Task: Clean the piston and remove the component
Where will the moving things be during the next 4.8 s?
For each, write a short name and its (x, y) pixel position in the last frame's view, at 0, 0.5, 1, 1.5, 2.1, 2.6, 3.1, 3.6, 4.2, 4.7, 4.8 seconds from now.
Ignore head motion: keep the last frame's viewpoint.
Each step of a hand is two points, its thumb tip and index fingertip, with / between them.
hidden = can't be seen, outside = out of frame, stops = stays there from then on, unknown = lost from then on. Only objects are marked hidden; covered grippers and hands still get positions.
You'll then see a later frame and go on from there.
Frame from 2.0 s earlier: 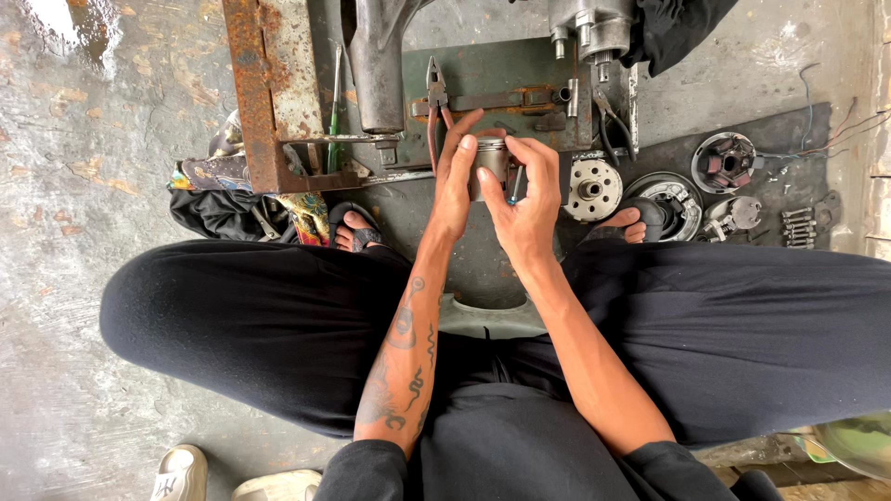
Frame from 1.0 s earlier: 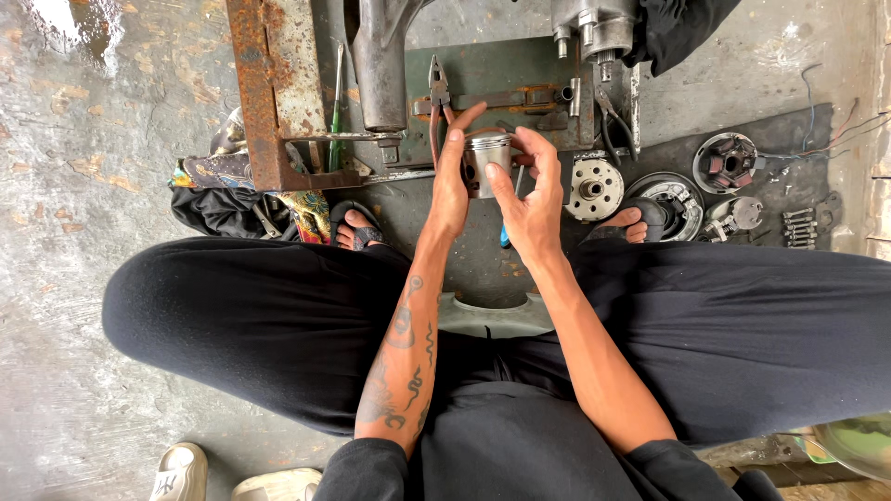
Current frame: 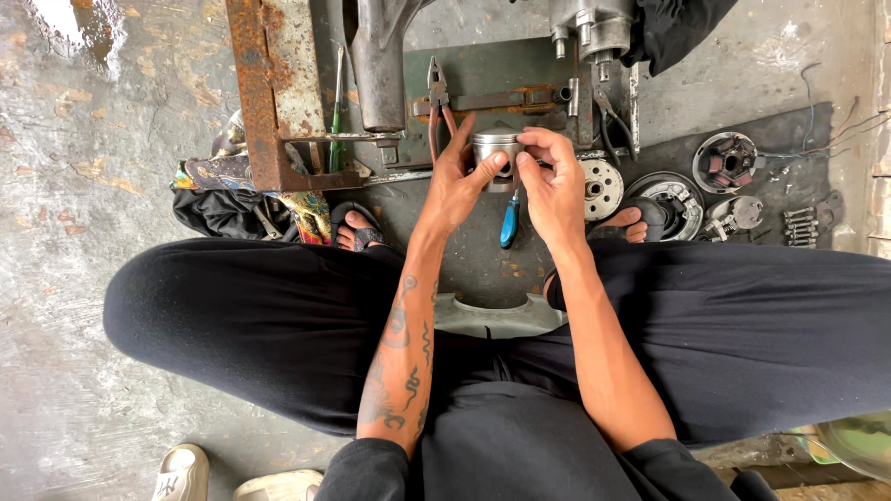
silver metal piston: (497, 161) (492, 161) (489, 159) (499, 158) (507, 165) (507, 166) (498, 158) (501, 161) (501, 167) (499, 186) (498, 189)
left hand: (503, 155)/(473, 108) (478, 149)/(483, 122) (470, 135)/(484, 107) (484, 145)/(499, 125) (498, 156)/(509, 133) (528, 175)/(512, 127) (521, 173)/(496, 119) (526, 176)/(503, 120) (521, 180)/(510, 137) (499, 162)/(511, 155) (496, 156)/(510, 156)
right hand: (521, 155)/(519, 139) (517, 154)/(525, 138) (511, 154)/(520, 143) (498, 158)/(520, 146) (504, 158)/(523, 157) (524, 146)/(525, 152) (510, 148)/(510, 152) (515, 147)/(520, 162) (517, 147)/(530, 165) (512, 148)/(527, 165) (505, 154)/(525, 170)

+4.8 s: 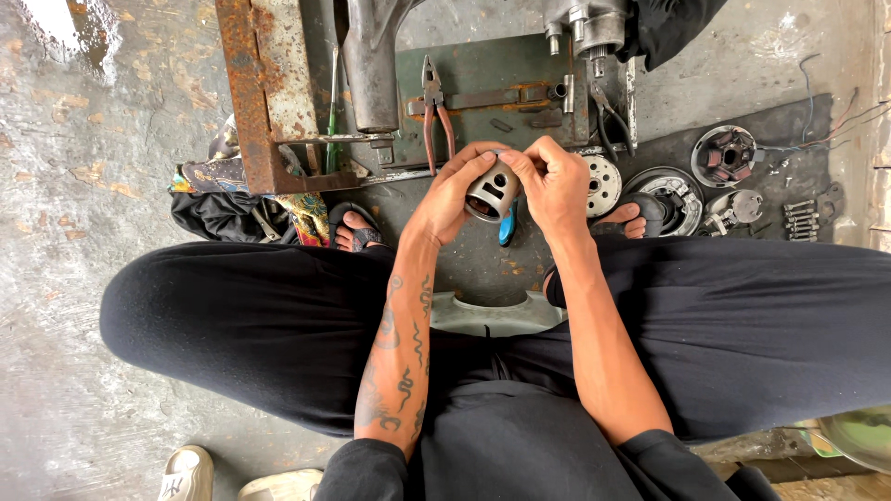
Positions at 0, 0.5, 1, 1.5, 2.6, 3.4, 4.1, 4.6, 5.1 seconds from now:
silver metal piston: (494, 188) (479, 169) (463, 183) (462, 191) (465, 190) (482, 170) (486, 174) (486, 176) (483, 189)
left hand: (492, 155)/(506, 154) (465, 138)/(479, 130) (459, 146)/(474, 147) (462, 156)/(474, 160) (465, 157)/(479, 156) (465, 142)/(484, 132) (474, 140)/(491, 140) (474, 141)/(487, 145) (482, 152)/(488, 159)
right hand: (501, 152)/(521, 168) (510, 156)/(505, 140) (493, 196)/(491, 158) (489, 209)/(496, 182) (484, 210)/(498, 184) (525, 159)/(515, 141) (524, 153)/(515, 143) (515, 159)/(510, 143) (509, 174)/(501, 169)

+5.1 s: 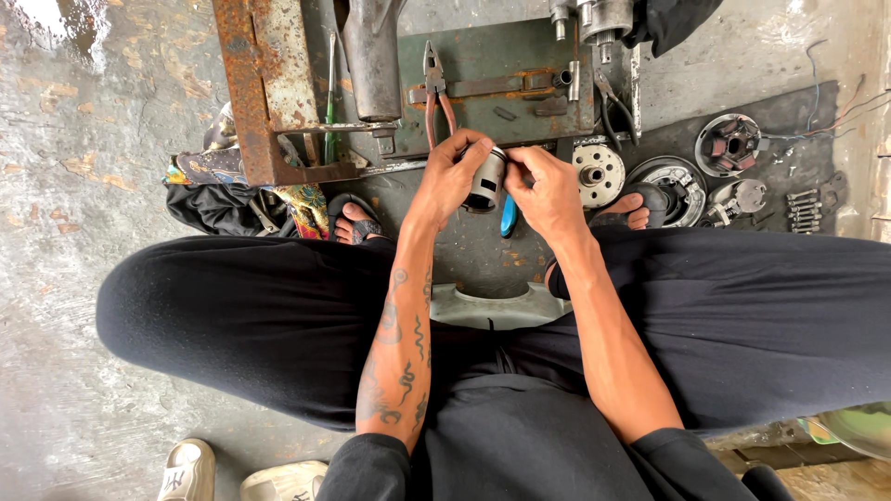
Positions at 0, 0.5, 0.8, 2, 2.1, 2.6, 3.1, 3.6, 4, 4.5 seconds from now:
silver metal piston: (484, 178) (499, 163) (518, 146) (503, 144) (502, 145) (502, 144) (507, 142) (508, 147) (498, 150) (505, 144)
left hand: (484, 140)/(490, 148) (501, 132)/(504, 124) (491, 141)/(499, 102) (518, 156)/(496, 105) (516, 156)/(492, 99) (516, 157)/(488, 101) (521, 156)/(494, 100) (525, 161)/(497, 101) (510, 155)/(484, 107) (521, 166)/(495, 103)
right hand: (512, 162)/(503, 157) (512, 148)/(498, 153) (522, 156)/(504, 145) (521, 140)/(530, 130) (524, 139)/(526, 135) (523, 138)/(523, 141) (536, 133)/(527, 144) (541, 138)/(532, 147) (527, 137)/(533, 129) (522, 145)/(533, 110)

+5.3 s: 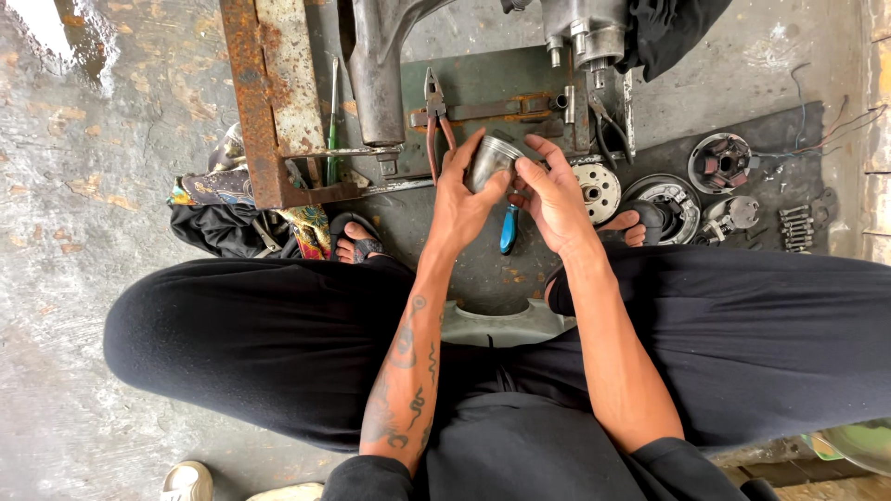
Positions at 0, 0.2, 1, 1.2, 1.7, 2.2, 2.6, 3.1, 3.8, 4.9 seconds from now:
left hand: (509, 177)/(484, 130) (501, 165)/(484, 130) (503, 160)/(496, 135) (495, 156)/(492, 137) (491, 158)/(491, 136) (502, 163)/(496, 132) (510, 167)/(503, 135) (483, 151)/(495, 129) (507, 168)/(480, 118) (495, 157)/(474, 129)
right hand: (518, 162)/(528, 138) (527, 157)/(530, 140) (528, 159)/(528, 144) (526, 161)/(527, 144) (526, 163)/(527, 146) (523, 167)/(527, 142) (539, 166)/(537, 151) (534, 157)/(531, 147) (529, 159)/(528, 144) (506, 180)/(525, 132)

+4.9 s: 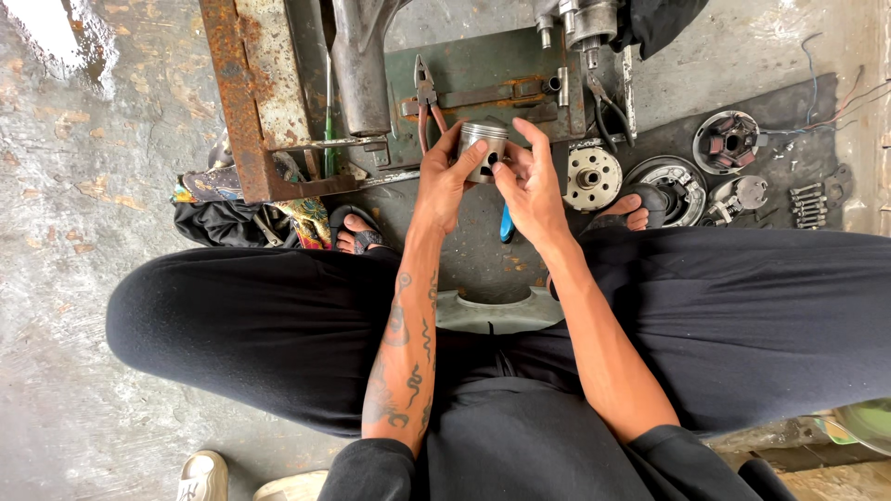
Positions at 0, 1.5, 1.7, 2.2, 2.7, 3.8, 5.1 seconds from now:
silver metal piston: (482, 150) (506, 148) (509, 149) (505, 149) (507, 146) (506, 149) (506, 157)
left hand: (485, 143)/(464, 117) (517, 166)/(489, 109) (519, 170)/(490, 109) (520, 172)/(492, 113) (521, 170)/(494, 109) (507, 166)/(494, 114) (513, 175)/(500, 124)
right hand: (497, 167)/(515, 117) (500, 145)/(517, 144) (503, 140)/(520, 143) (509, 150)/(526, 139) (498, 158)/(528, 138) (511, 172)/(533, 131) (528, 156)/(526, 140)

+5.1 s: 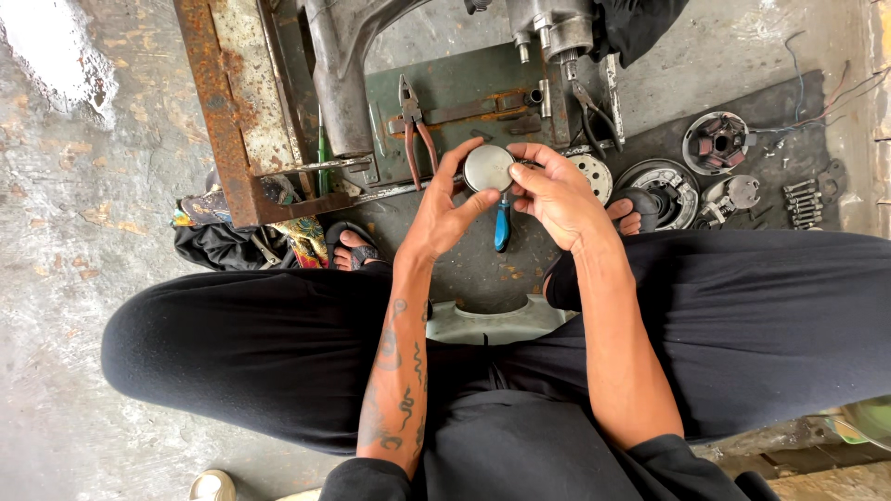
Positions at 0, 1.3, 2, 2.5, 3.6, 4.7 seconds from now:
silver metal piston: (489, 170) (482, 189) (483, 175) (476, 176) (474, 177) (481, 185)
left hand: (496, 188)/(481, 138) (492, 192)/(490, 154) (488, 177)/(478, 157) (439, 140)/(480, 157) (466, 157)/(466, 130) (479, 164)/(487, 155)
right hand: (511, 167)/(509, 151) (492, 165)/(496, 146) (509, 159)/(512, 143) (499, 166)/(499, 138) (489, 169)/(494, 144) (501, 150)/(500, 156)

